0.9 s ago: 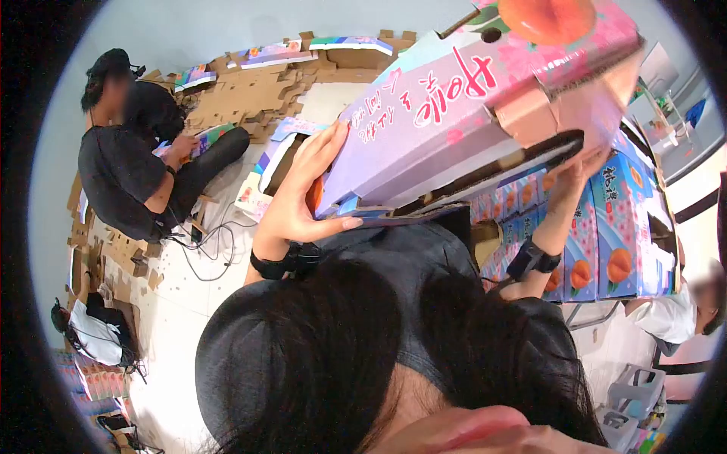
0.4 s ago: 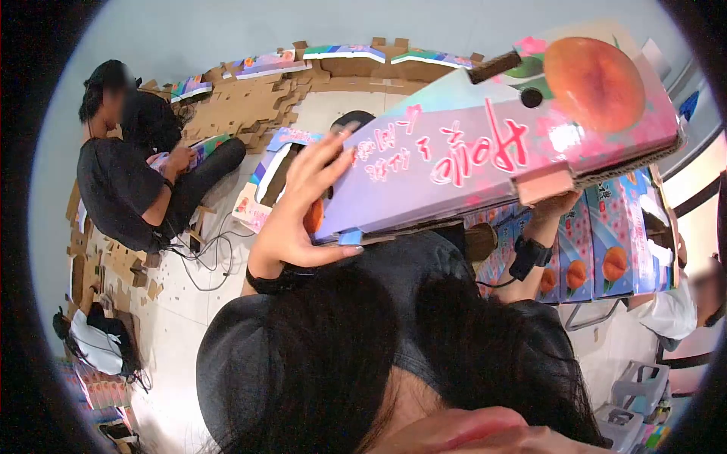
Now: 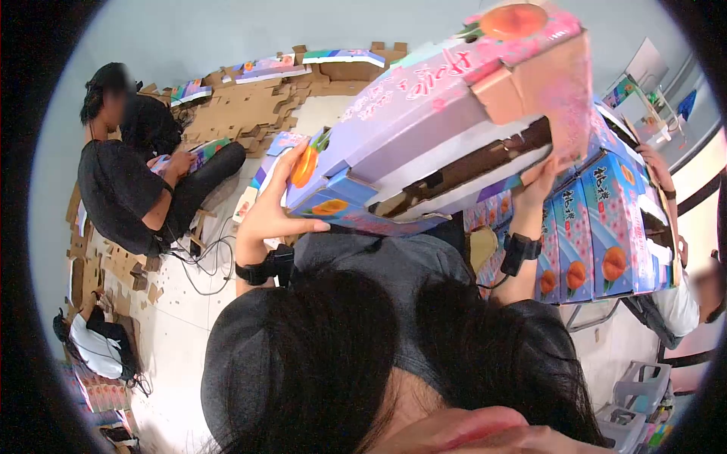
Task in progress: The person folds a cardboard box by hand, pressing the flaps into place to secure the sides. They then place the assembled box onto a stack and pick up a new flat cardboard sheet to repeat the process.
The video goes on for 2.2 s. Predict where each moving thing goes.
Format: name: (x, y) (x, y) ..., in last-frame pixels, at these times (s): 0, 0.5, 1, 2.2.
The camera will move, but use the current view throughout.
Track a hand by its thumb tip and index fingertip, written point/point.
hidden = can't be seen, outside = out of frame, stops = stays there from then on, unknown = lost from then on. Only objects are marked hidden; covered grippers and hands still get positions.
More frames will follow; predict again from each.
peach-print cardboard box: (449, 131) (416, 122) (388, 117) (429, 49)
left hand: (323, 227)/(307, 144) (312, 187)/(297, 141) (306, 168)/(302, 153) (268, 166)/(296, 148)
right hand: (553, 159)/(537, 137) (443, 180)/(448, 166) (374, 227)/(367, 163) (430, 120)/(437, 64)

